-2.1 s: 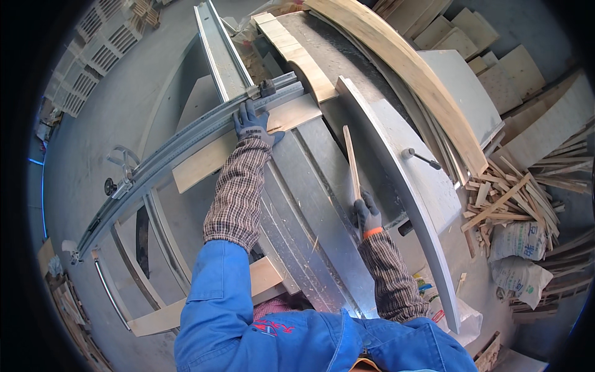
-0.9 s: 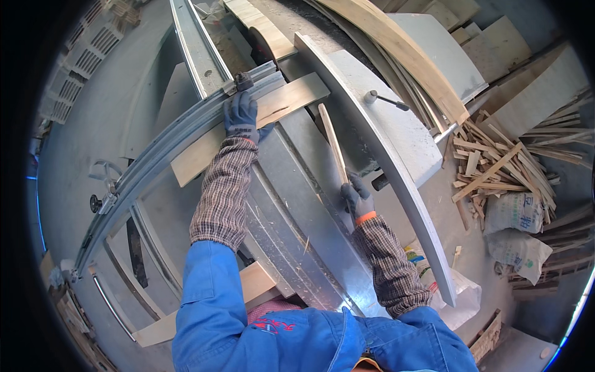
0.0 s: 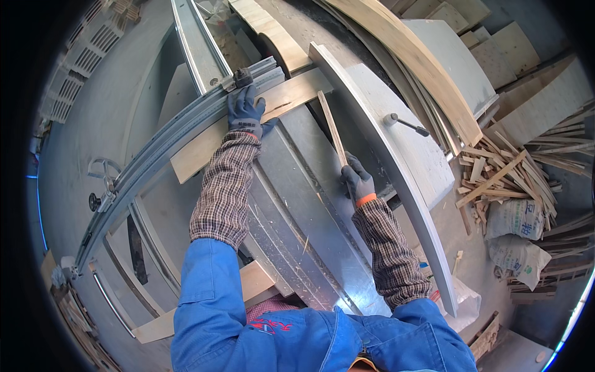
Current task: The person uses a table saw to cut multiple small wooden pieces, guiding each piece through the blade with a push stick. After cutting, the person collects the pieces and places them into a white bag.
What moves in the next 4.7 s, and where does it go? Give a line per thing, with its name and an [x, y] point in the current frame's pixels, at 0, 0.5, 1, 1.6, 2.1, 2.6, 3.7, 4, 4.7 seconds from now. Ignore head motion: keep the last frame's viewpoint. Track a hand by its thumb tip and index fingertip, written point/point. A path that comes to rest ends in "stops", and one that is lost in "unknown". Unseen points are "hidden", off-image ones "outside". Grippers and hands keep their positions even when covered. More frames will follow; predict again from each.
flat plywood board: [266, 107] [260, 98] [218, 120] [240, 116] [238, 118] [264, 139] [333, 221] [311, 203] [297, 191]
wooden push stick: [333, 130] [323, 118] [340, 150] [368, 201] [373, 232] [365, 251] [391, 302] [391, 302] [369, 260]
sliding saw table with crosscut fence: [288, 206] [278, 186] [280, 192] [297, 228] [296, 255] [363, 321] stops
left hand: [269, 116]/[262, 100] [268, 112]/[257, 95] [264, 105]/[251, 95] [243, 138]/[230, 107] [235, 127]/[228, 123] [250, 151]/[244, 143] [328, 213]/[304, 185] [311, 195]/[299, 185] [299, 183]/[304, 183]
right hand: [343, 168]/[345, 154] [336, 153]/[337, 141] [353, 191]/[353, 178] [374, 243]/[375, 226] [375, 272]/[384, 255] [374, 284]/[387, 265] [356, 276]/[359, 255] [300, 292]/[317, 265] [358, 274]/[368, 257]

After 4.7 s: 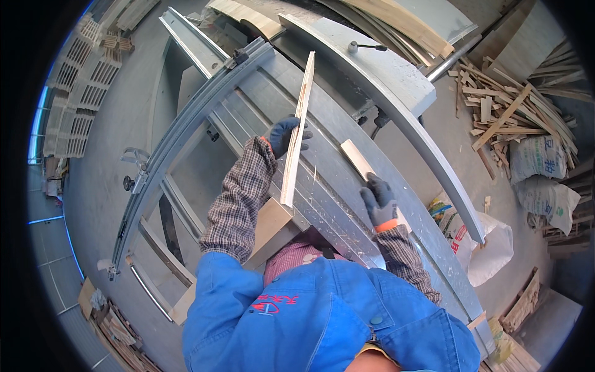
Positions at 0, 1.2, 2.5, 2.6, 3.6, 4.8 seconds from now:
flat plywood board: [297, 130] [269, 78] [256, 72] [255, 72] [246, 77] [278, 66]
wooden push stick: [368, 177] [336, 91] [316, 69] [316, 69] [336, 111] [354, 128]
sliding saw table with crosscut fence: [335, 195] [291, 136] [281, 124] [281, 125] [280, 143] [307, 160]
left hand: [296, 122]/[302, 123] [264, 95]/[263, 79] [258, 84]/[242, 74] [258, 84]/[242, 74] [253, 87]/[235, 75] [280, 82]/[275, 73]
right hand: [361, 192]/[369, 176] [353, 119]/[353, 109] [331, 92]/[333, 85] [331, 92]/[333, 85] [351, 141]/[352, 129] [367, 163]/[371, 149]

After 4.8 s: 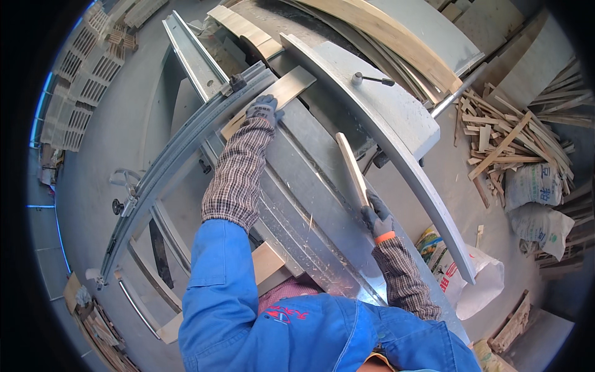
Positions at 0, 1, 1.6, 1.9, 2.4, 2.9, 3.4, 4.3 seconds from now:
flat plywood board: [277, 94] [269, 94] [265, 91] [258, 95] [254, 97] [290, 162] [367, 233] [391, 286]
wooden push stick: [354, 171] [323, 109] [318, 104] [324, 105] [360, 198] [354, 218] [358, 229] [358, 229]
sliding saw table with crosscut fence: [302, 205] [296, 194] [294, 187] [292, 183] [361, 241] stops
left hand: [279, 113]/[274, 101] [268, 112]/[264, 99] [264, 107]/[260, 95] [260, 110]/[250, 94] [248, 106]/[241, 104] [275, 176]/[273, 170] [363, 234]/[363, 221] [396, 291]/[399, 270]
right hand: [364, 209]/[369, 193] [335, 136]/[335, 126] [329, 128]/[329, 119] [333, 131]/[333, 121] [370, 230]/[376, 211] [363, 245]/[374, 225] [371, 218]/[379, 198] [411, 276]/[414, 258]

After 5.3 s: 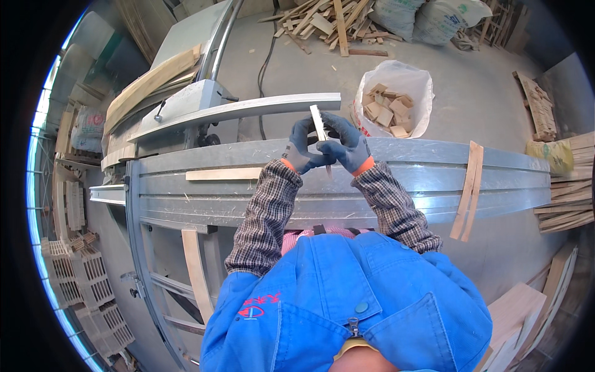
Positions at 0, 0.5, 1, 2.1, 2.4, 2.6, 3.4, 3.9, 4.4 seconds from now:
flat plywood board: [322, 135] [330, 146] [325, 138] [333, 139] [331, 139] [330, 138] [222, 186] [157, 208] [155, 196]
wooden push stick: [224, 174] [224, 174] [224, 174] [224, 174] [224, 174] [224, 174] [224, 174] [243, 167] [234, 163]
left hand: [335, 159]/[318, 119] [338, 160]/[326, 124] [338, 150]/[322, 118] [328, 124]/[321, 125] [325, 126]/[320, 126] [313, 129]/[307, 127] [222, 206]/[206, 175] [169, 227]/[151, 218] [163, 211]/[149, 208]
right hand: [319, 146]/[321, 115] [334, 136]/[327, 119] [332, 133]/[334, 128] [354, 168]/[355, 154] [354, 167]/[355, 152] [354, 162]/[353, 151] [265, 153]/[265, 155] [271, 181]/[269, 161] [254, 168]/[260, 158]

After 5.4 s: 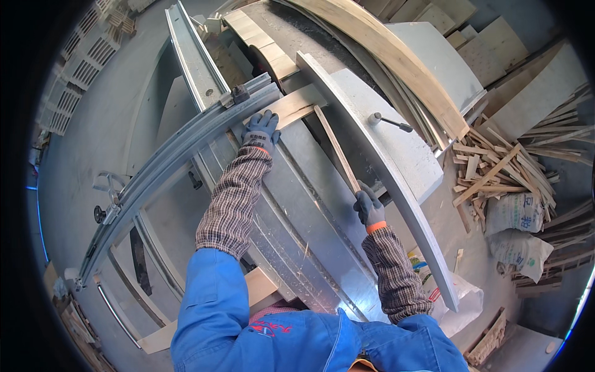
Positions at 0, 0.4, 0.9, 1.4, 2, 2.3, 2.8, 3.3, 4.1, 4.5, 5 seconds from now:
flat plywood board: [288, 108] [286, 106] [280, 104] [270, 105] [273, 122] [273, 123] [281, 126] [297, 105] [288, 101] [277, 101] [261, 112]
wooden push stick: [337, 151] [334, 148] [330, 144] [327, 136] [343, 175] [344, 180] [342, 177] [335, 157] [329, 144] [326, 140] [346, 169]
left hand: [277, 132]/[274, 116] [275, 128]/[273, 114] [275, 125]/[272, 111] [273, 122]/[271, 108] [268, 151]/[265, 135] [262, 151]/[246, 132] [265, 150]/[258, 135] [284, 129]/[276, 119] [280, 119]/[274, 110] [277, 116]/[270, 105] [251, 120]/[244, 118]
right hand: [359, 193]/[357, 185] [355, 188]/[353, 180] [349, 185]/[347, 178] [345, 178]/[345, 168] [358, 221]/[358, 209] [361, 228]/[363, 214] [359, 225]/[360, 211] [355, 202]/[355, 191] [349, 186]/[348, 176] [345, 181]/[344, 171] [365, 215]/[365, 203]

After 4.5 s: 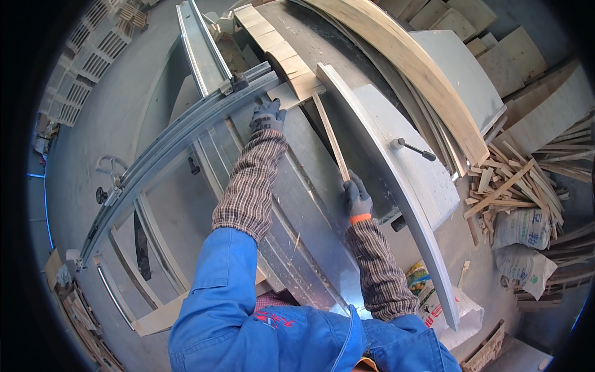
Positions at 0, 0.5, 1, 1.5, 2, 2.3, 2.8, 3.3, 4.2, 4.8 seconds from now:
flat plywood board: [284, 96] [268, 107] [274, 108] [272, 182] [282, 194] [285, 201] [285, 198] [345, 263] hidden hidden
wooden push stick: [332, 139] [351, 171] [357, 242] [355, 261] hidden hidden hidden [368, 283] stops
sliding saw table with crosscut fence: [293, 212] [300, 219] [300, 219] [300, 219] [307, 226] [300, 233] [299, 245] [353, 304] [369, 317] [350, 305]
thin wood sliver: hidden hidden hidden [278, 102] [278, 102] [291, 99] hidden hidden hidden hidden
left hand: [282, 111]/[277, 100] [256, 114]/[251, 112] [275, 127]/[258, 108] [264, 197]/[260, 176] [274, 213]/[267, 189] [278, 218]/[271, 195] [280, 217]/[271, 194] [339, 284]/[335, 261] [312, 349]/[314, 341] outside
right hand: [349, 182]/[349, 173] [368, 221]/[369, 209] [367, 284]/[382, 265] [369, 288]/[377, 275] [296, 150]/[294, 133] [295, 114]/[292, 104] [307, 131]/[308, 129] [372, 261]/[353, 252] [420, 339]/[419, 340] [387, 323]/[393, 319]

